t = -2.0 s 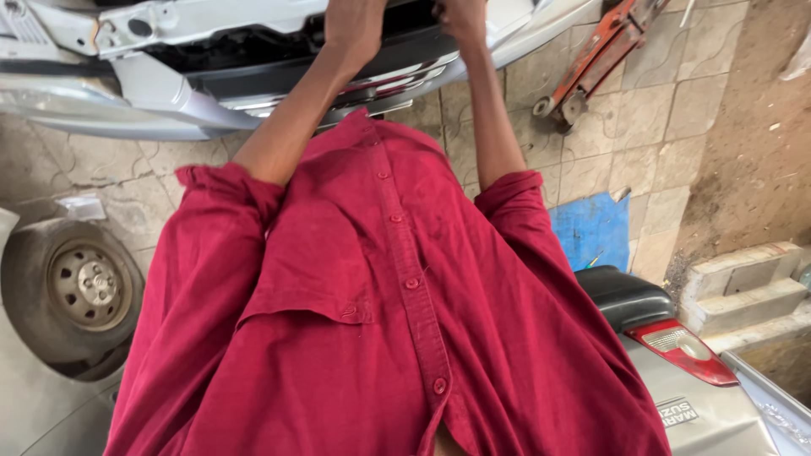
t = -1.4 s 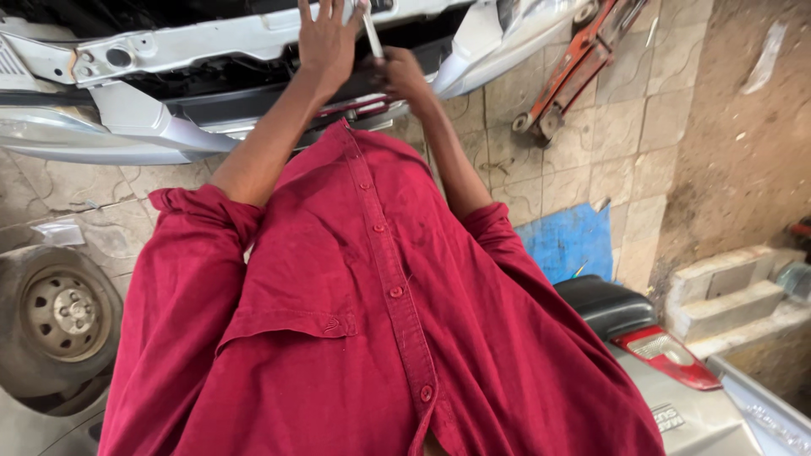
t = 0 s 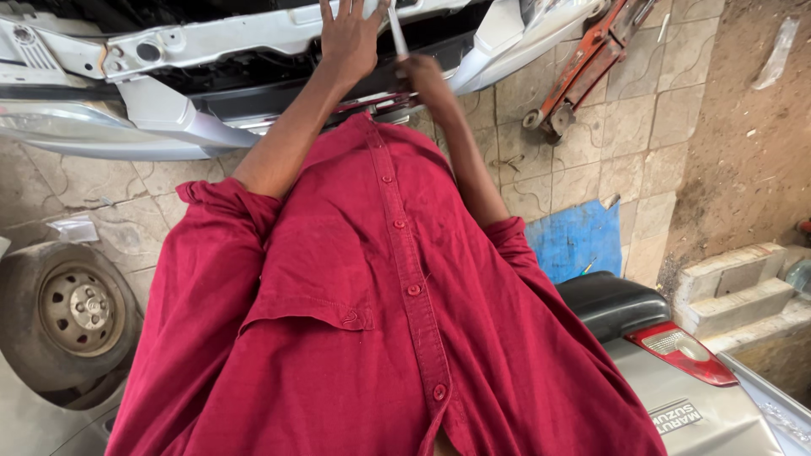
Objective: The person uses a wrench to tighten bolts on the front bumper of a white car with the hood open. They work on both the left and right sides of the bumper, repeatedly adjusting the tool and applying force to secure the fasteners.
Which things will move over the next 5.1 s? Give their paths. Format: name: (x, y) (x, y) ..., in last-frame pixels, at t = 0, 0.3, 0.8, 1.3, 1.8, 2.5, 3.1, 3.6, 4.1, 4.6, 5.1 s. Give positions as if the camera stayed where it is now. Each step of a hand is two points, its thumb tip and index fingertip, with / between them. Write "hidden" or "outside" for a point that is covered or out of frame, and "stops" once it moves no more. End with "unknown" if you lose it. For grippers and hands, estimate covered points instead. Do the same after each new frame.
silver open-ended wrench: (397, 33) (387, 38) (411, 22) (405, 42) (395, 39) (405, 38) (435, 16) (403, 31) (432, 32) (395, 37) (382, 35)
left hand: (368, 45)/outside (371, 39)/outside (372, 45)/outside (386, 49)/(405, 1) (389, 60)/outside (393, 45)/outside (381, 49)/(390, 9) (397, 43)/(397, 21) (383, 52)/(403, 15) (370, 54)/(391, 4) (370, 42)/outside
right hand: (401, 54)/(397, 70) (389, 61)/(388, 72) (429, 33)/(427, 53) (403, 65)/(402, 69) (383, 62)/(386, 57) (412, 57)/(406, 68) (435, 10)/(440, 26) (395, 60)/(391, 51) (444, 28)/(440, 43) (398, 52)/(400, 49) (375, 54)/(375, 47)

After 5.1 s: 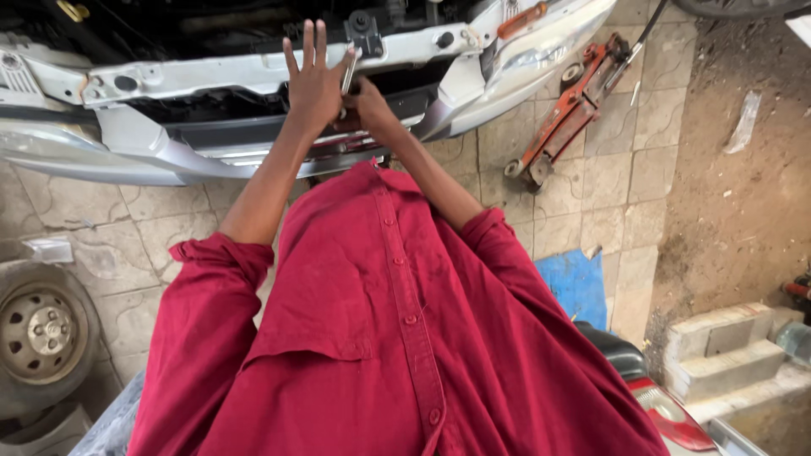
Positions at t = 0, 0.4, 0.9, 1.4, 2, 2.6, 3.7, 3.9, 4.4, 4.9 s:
silver open-ended wrench: (348, 76) (363, 67) (373, 84) (375, 76) (374, 84) (422, 95) (443, 34) (440, 51) (438, 58) (438, 59)
left hand: (338, 82)/(350, 45) (334, 79)/(345, 51) (337, 100)/(361, 58) (348, 94)/(364, 52) (345, 84)/(365, 48) (355, 94)/(365, 52) (271, 118)/(250, 72) (279, 137)/(266, 90) (274, 136)/(266, 94) (278, 132)/(264, 99)
right hand: (341, 92)/(343, 86) (378, 77)/(376, 80) (381, 93)/(383, 87) (380, 92)/(382, 89) (386, 109)/(382, 101) (431, 122)/(427, 119) (441, 32)/(436, 33) (439, 54)/(435, 55) (439, 56)/(430, 58) (438, 70)/(430, 77)

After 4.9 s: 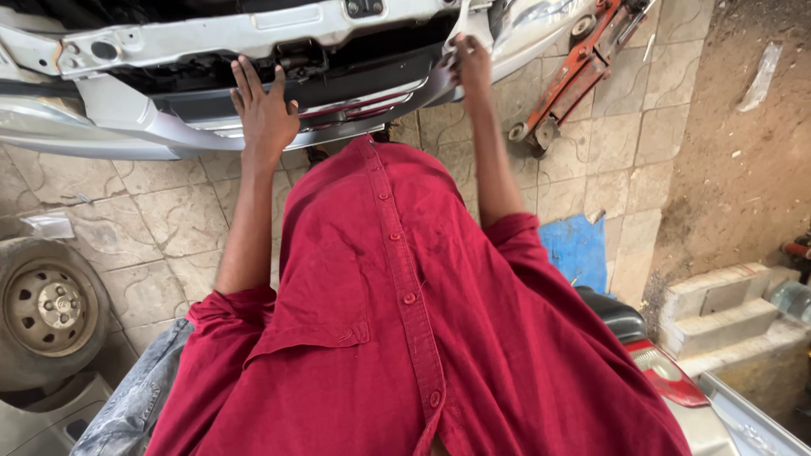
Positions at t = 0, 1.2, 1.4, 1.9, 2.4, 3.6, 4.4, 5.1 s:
silver open-ended wrench: (461, 23) (456, 21) (469, 21) (461, 29) (348, 85) (371, 104) (315, 59) (247, 60)
left hand: (293, 103)/(278, 66) (294, 102)/(276, 65) (289, 100)/(273, 62) (285, 103)/(273, 56) (256, 88)/(240, 70) (273, 79)/(266, 74) (283, 86)/(259, 60) (67, 122)/(22, 95)
right hand: (461, 35)/(451, 44) (448, 24)/(441, 30) (467, 31)/(457, 38) (458, 36)/(455, 40) (354, 101)/(358, 99) (374, 121)/(374, 122) (322, 76)/(324, 82) (254, 78)/(253, 81)

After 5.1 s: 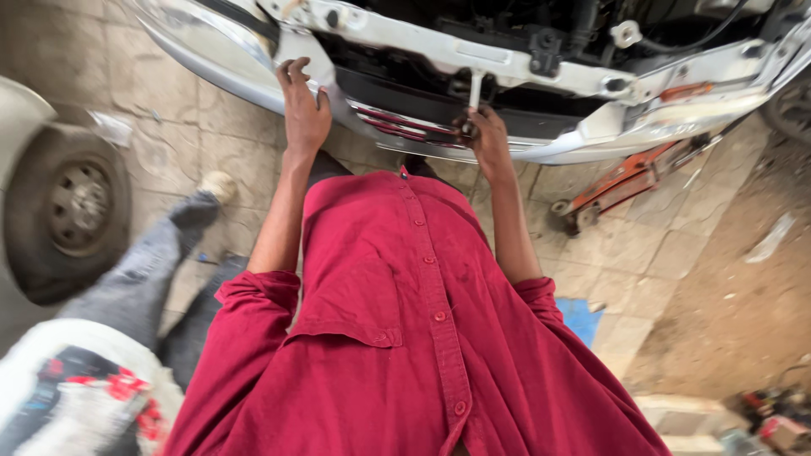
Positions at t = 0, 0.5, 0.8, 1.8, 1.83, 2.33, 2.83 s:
silver open-ended wrench: (474, 95) (442, 101) (442, 94) outside outside outside outside
left hand: (318, 90)/(306, 59) (271, 79)/(266, 51) (268, 53)/(270, 36) outside outside outside outside
right hand: (473, 110)/(467, 111) (433, 121)/(433, 115) (430, 115)/(430, 111) outside outside outside outside

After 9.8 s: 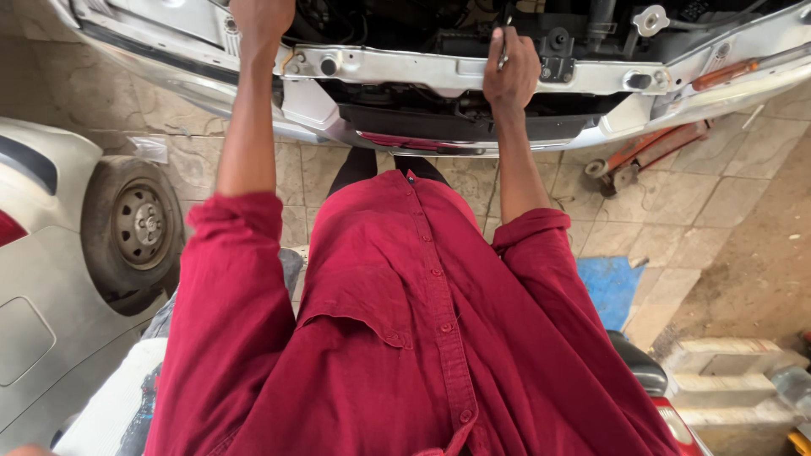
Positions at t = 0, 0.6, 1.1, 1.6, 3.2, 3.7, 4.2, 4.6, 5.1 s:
silver open-ended wrench: (504, 43) (507, 33) (507, 23) (502, 36) (499, 39) (493, 52) (498, 44) (497, 52) hidden
yellow-handled oil dipstick: hidden (188, 78) (211, 44) hidden hidden hidden hidden hidden hidden
left hand: outside/(275, 8) (168, 77)/(197, 116) (201, 42)/(205, 77) unknown
right hand: (499, 34)/(499, 37) (500, 21)/(508, 17) (500, 13)/(503, 23) (496, 28)/(501, 29) (495, 28)/(501, 19) (488, 34)/(491, 28) (493, 29)/(494, 21) (495, 39)/(500, 28) (737, 77)/(751, 64)

